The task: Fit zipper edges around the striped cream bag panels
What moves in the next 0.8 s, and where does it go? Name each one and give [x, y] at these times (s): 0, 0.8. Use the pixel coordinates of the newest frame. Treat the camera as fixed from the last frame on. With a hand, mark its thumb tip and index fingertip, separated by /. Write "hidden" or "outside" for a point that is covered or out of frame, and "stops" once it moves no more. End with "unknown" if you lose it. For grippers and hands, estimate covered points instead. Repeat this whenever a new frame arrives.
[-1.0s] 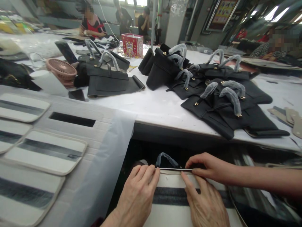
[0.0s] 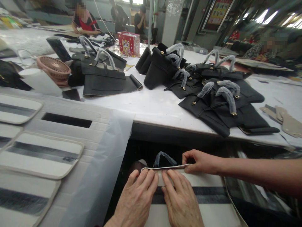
left hand: [154, 187]/[158, 175] [153, 180]/[158, 174]
right hand: [169, 192]/[161, 178] [190, 172]/[187, 167]

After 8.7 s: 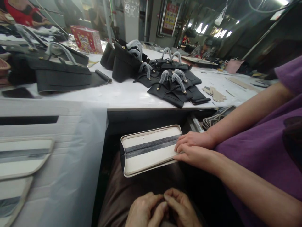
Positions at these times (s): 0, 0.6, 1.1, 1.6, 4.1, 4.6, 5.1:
left hand: [165, 205]/[167, 209] [166, 203]/[168, 210] [158, 195]/[164, 200] [152, 189]/[159, 193] unknown

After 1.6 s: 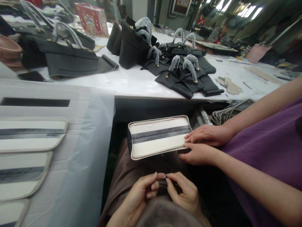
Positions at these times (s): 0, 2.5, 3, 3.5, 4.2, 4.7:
right hand: [172, 179]/[167, 178] [185, 141]/[187, 148] [182, 145]/[186, 152] [184, 166]/[179, 174] [194, 149]/[192, 162] unknown

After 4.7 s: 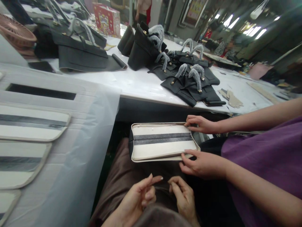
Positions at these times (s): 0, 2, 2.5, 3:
left hand: [152, 173]/[162, 180] [139, 139]/[130, 144] [127, 139]/[124, 146] [122, 136]/[129, 135]

